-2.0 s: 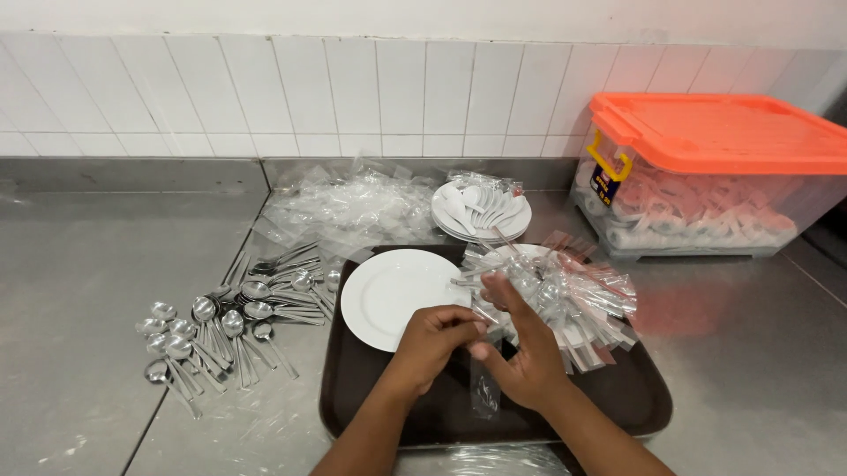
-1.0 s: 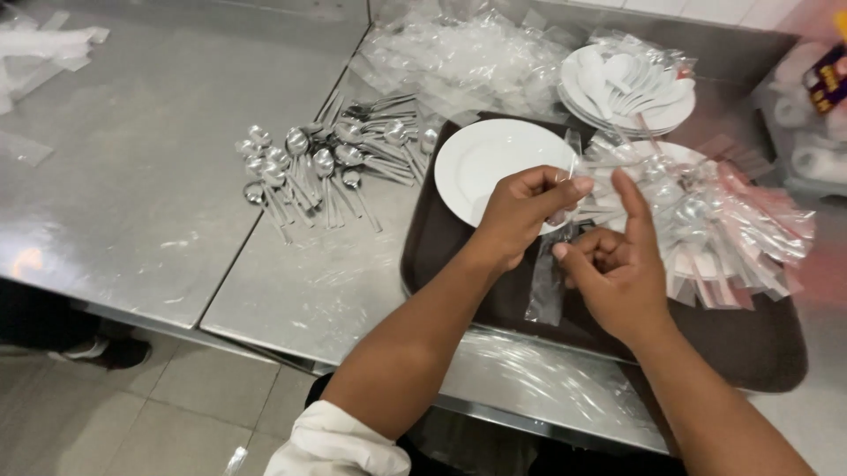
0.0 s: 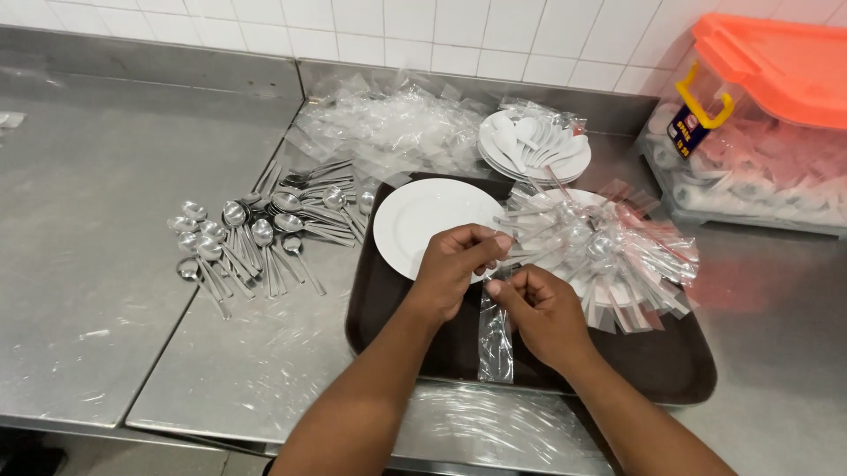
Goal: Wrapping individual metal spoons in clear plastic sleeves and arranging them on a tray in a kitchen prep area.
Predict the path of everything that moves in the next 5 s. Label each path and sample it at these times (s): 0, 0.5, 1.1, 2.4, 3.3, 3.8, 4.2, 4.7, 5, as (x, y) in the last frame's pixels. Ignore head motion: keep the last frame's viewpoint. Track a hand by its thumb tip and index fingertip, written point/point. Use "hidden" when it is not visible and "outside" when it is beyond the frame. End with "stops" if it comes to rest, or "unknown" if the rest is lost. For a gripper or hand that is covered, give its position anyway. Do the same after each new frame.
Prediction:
clear plastic sleeve: (495, 324) (498, 326) (491, 357) (497, 336) (492, 326) (493, 333) stops
metal spoon: hidden hidden hidden (613, 210) (598, 232) (600, 242) (611, 255) (595, 247) (594, 252)
left hand: (509, 245)/(506, 240) (507, 236)/(500, 242) (521, 249)/(516, 252) (538, 282)/(524, 279) (537, 277)/(532, 269) (543, 286)/(538, 278) (547, 289)/(539, 276) stops
right hand: (495, 283)/(506, 300) (492, 286)/(503, 304) (329, 248)/(329, 238) (617, 203)/(688, 145) (616, 231)/(644, 207) (661, 221)/(618, 217) (625, 234)/(621, 228) (627, 227)/(629, 225) (619, 231)/(628, 234)

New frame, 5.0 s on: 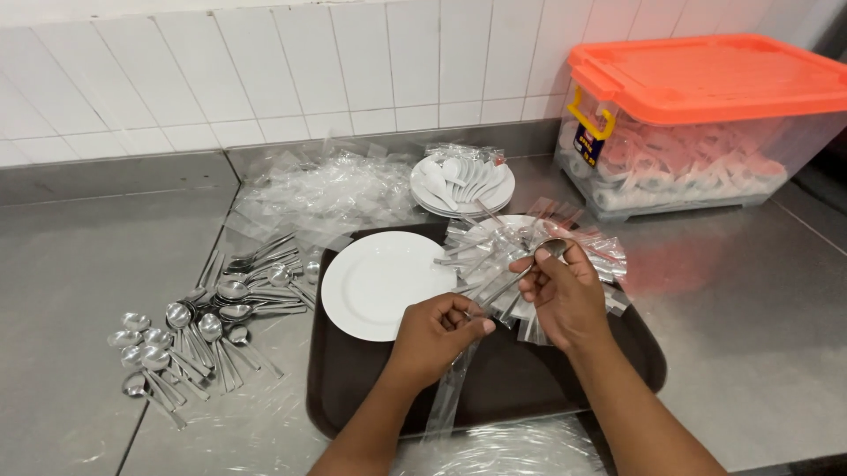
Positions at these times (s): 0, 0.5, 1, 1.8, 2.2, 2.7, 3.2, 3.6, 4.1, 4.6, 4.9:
clear plastic sleeve: (453, 377) (459, 375) (459, 373) (441, 351) (436, 342) (440, 360) (426, 359) (440, 336) (423, 351) (423, 347) (428, 344)
metal spoon: (523, 275) (500, 297) (480, 319) (449, 317) (437, 319) (445, 371) (429, 358) (441, 335) (419, 349) (420, 347) (428, 344)
left hand: (489, 323)/(480, 315) (493, 322)/(484, 313) (492, 315)/(484, 305) (459, 294)/(442, 292) (446, 288)/(423, 291) (428, 278)/(410, 283) (401, 266)/(384, 267) (401, 281)/(432, 276) (411, 271)/(411, 268) (408, 265)/(416, 262) (410, 266)/(419, 259)
right hand: (539, 251)/(547, 252) (512, 271)/(520, 268) (489, 285)/(493, 263) (463, 313)/(449, 291) (440, 344)/(438, 326) (434, 366)/(428, 343) (429, 385)/(421, 364) (440, 345)/(438, 350) (434, 367)/(425, 337) (425, 381)/(415, 368) (426, 375)/(426, 372)

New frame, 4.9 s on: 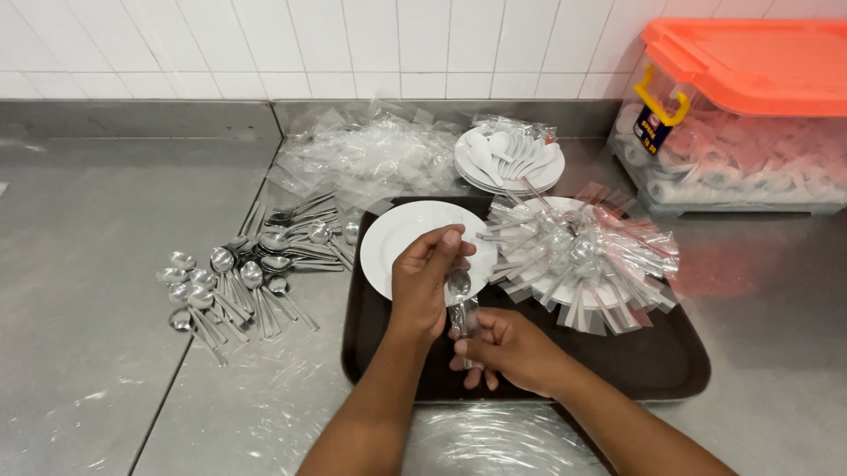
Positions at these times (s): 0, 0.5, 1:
clear plastic sleeve: (462, 315) (501, 281) (502, 279)
metal spoon: (462, 315) (498, 276) (501, 270)
left hand: (454, 234)/(462, 229) (499, 272)/(507, 261) (507, 282)/(513, 266)
right hand: (456, 345)/(455, 342) (490, 302)/(482, 293) (488, 304)/(482, 288)

